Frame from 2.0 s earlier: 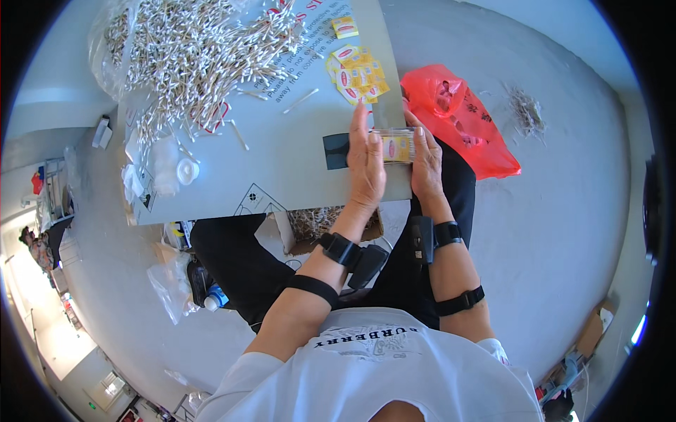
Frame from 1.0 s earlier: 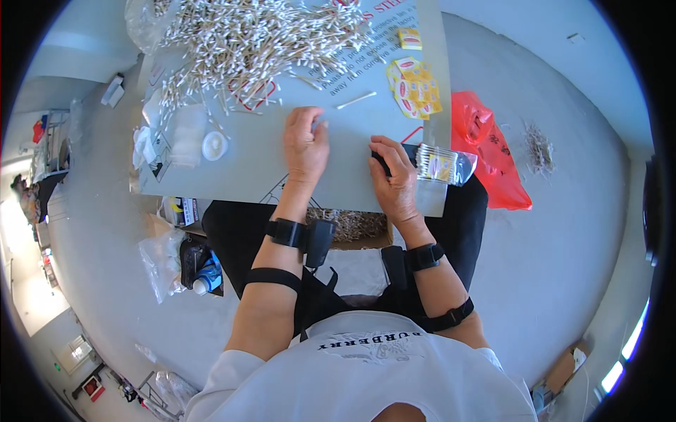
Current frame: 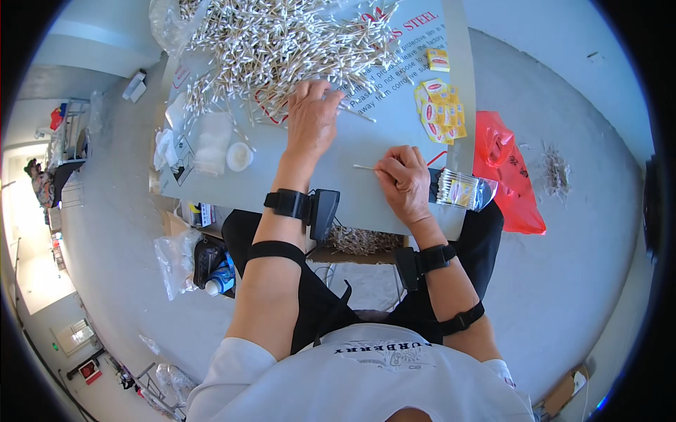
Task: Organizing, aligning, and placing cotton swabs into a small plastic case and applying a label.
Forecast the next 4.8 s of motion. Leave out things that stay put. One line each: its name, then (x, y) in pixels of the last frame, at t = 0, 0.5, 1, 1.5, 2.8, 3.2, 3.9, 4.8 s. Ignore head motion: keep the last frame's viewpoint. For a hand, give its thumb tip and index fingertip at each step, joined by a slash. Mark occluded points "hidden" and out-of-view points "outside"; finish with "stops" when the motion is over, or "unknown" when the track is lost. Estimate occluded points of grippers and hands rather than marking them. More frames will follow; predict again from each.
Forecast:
left hand: (332, 109)/(339, 99) (356, 149)/(360, 140) (344, 98)/(354, 74) (342, 114)/(349, 99) (324, 133)/(318, 125) (338, 148)/(337, 129) (334, 155)/(331, 152) (346, 128)/(342, 113)
right hand: (380, 173)/(382, 169) (403, 167)/(402, 140) (379, 173)/(384, 154) (382, 171)/(386, 156) (382, 183)/(384, 175) (384, 183)/(387, 175) (384, 182)/(389, 175) (377, 179)/(382, 157)

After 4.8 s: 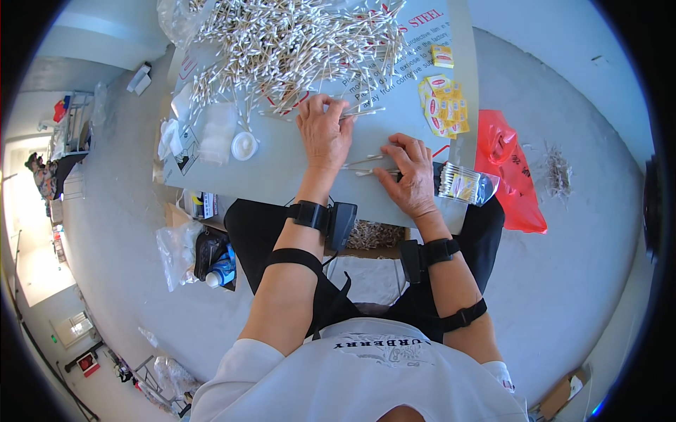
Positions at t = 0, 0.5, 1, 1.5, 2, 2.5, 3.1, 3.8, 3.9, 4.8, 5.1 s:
large bunch of cotton swabs: (371, 166) (375, 164) (371, 163) (373, 163) (374, 160) (373, 159) (377, 159) (382, 157) (381, 156) (379, 154) (391, 153)
left hand: (351, 121)/(348, 106) (357, 136)/(351, 120) (347, 112)/(340, 105) (349, 136)/(345, 137) (354, 132)/(348, 129) (352, 129)/(350, 126) (386, 109)/(388, 105) (362, 128)/(357, 123) (353, 129)/(349, 123) (370, 112)/(372, 113) (380, 154)/(387, 133)
right hand: (382, 172)/(387, 150) (382, 166)/(392, 142) (382, 166)/(392, 147) (382, 166)/(391, 147) (383, 166)/(393, 145) (383, 165)/(392, 146) (387, 162)/(398, 145) (389, 160)/(401, 141) (389, 159)/(401, 140) (395, 156)/(402, 141) (419, 143)/(417, 134)

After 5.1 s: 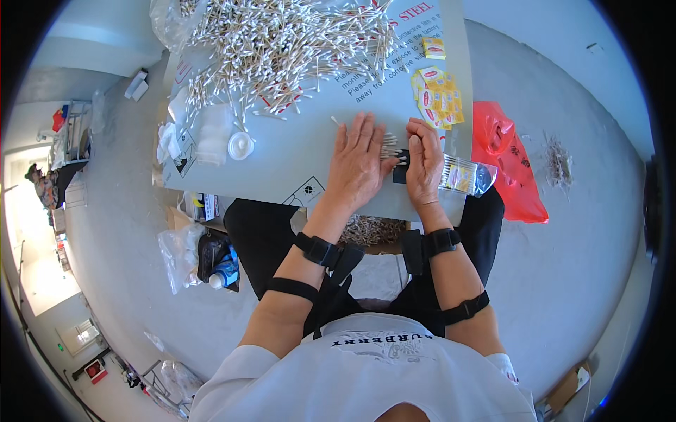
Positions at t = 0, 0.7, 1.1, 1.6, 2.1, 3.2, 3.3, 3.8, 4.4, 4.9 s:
large bunch of cotton swabs: (386, 147) (370, 155) (378, 153) (385, 152) (384, 158) (386, 155) (387, 143) (385, 148) stops
left hand: (375, 149)/(381, 127) (345, 121)/(348, 115) (361, 121)/(355, 101) (373, 137)/(383, 126) (383, 135)/(384, 132) (395, 180)/(376, 128) (398, 178)/(376, 124) (395, 185)/(377, 136) (355, 127)/(344, 103) (381, 177)/(361, 141)
right hand: (414, 135)/(411, 127) (393, 144)/(396, 128) (401, 135)/(400, 117) (416, 129)/(411, 118) (423, 130)/(415, 119) (426, 136)/(415, 119) (426, 137)/(415, 120) (431, 147)/(421, 128) (413, 135)/(409, 117) (428, 136)/(421, 118)

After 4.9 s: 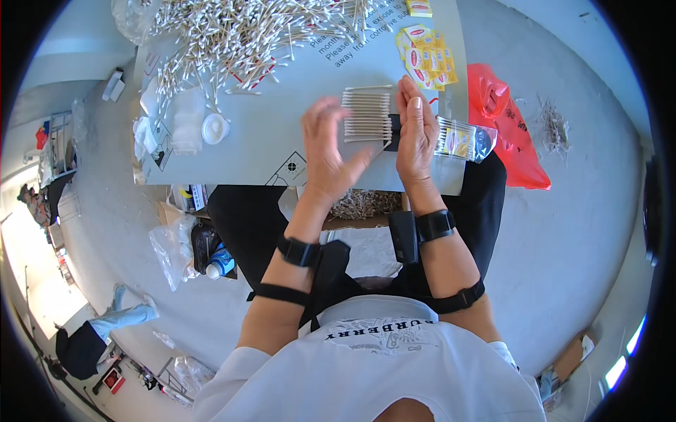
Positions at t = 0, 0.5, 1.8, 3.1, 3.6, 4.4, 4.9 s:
large bunch of cotton swabs: (368, 114) (368, 114) (369, 120) (370, 125) stops
left hand: (367, 146)/(341, 108) (355, 100)/(329, 71) unknown
right hand: (416, 97)/(406, 80) (411, 88)/(404, 69) (395, 138)/(393, 134) (392, 129)/(389, 119) (389, 124)/(387, 117) (391, 115)/(387, 107) (391, 114)/(387, 105)

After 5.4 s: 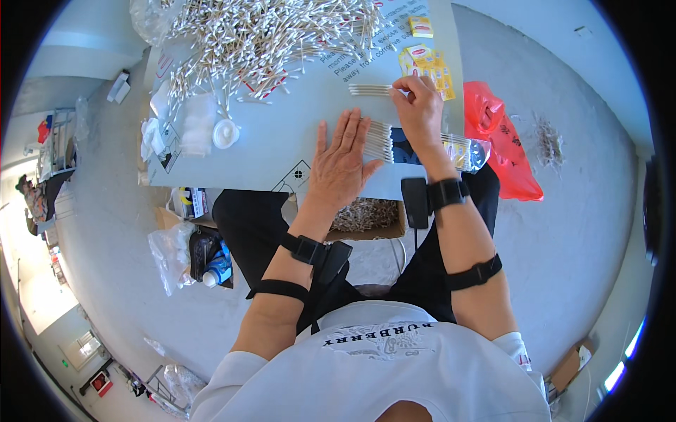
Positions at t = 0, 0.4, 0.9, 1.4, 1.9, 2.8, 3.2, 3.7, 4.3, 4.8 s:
clear swab packet with yellow label: (463, 153) (463, 153) (463, 153) (462, 153) (444, 150) (442, 145) (439, 148) (449, 151) (446, 153) (459, 152)
large bunch of cotton swabs: (376, 141) (376, 143) (397, 144) (401, 144) (423, 146) (428, 138) (430, 142) (433, 150) (447, 153) hidden
left hand: (380, 162)/(366, 118) (364, 130)/(346, 101) (373, 121)/(375, 102) (405, 172)/(396, 125) (425, 173)/(417, 125) (444, 152)/(431, 120) (438, 155)/(431, 130) (422, 135)/(412, 105) (443, 127)/(437, 106) (332, 115)/(329, 100)
right hand: (397, 92)/(397, 89) (411, 133)/(406, 113) (421, 127)/(419, 111) (408, 160)/(408, 130) (443, 153)/(451, 127) (442, 153)/(450, 127) (442, 152)/(449, 129) (477, 140)/(481, 125) (462, 135)/(452, 125) (428, 136)/(435, 116)

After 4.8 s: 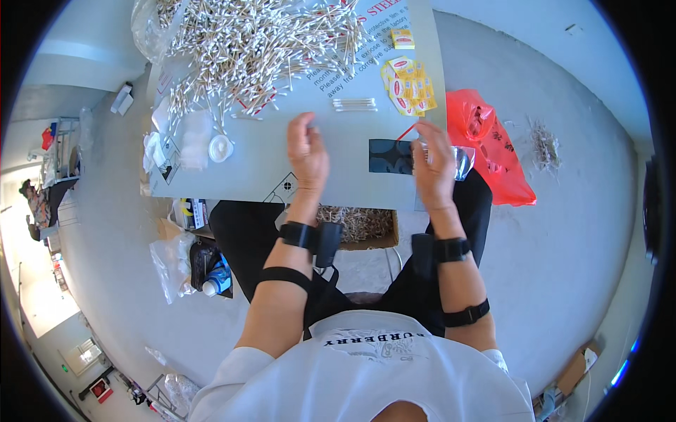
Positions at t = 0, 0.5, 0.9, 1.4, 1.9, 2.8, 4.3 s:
small bunch of cotton swabs: (355, 104) (353, 126) (354, 136) (353, 149) (354, 158) (358, 158) (360, 157)
left hand: (319, 130)/(316, 115) (271, 125)/(266, 110) (281, 124)/(275, 107) (296, 138)/(294, 119) (305, 138)/(310, 119) (322, 142)/(328, 132) (338, 127)/(335, 128)
right hand: (412, 145)/(417, 126) (350, 158)/(352, 124) (361, 153)/(361, 126) (362, 161)/(359, 146) (363, 163)/(361, 154) (394, 149)/(388, 133) (380, 158)/(376, 142)

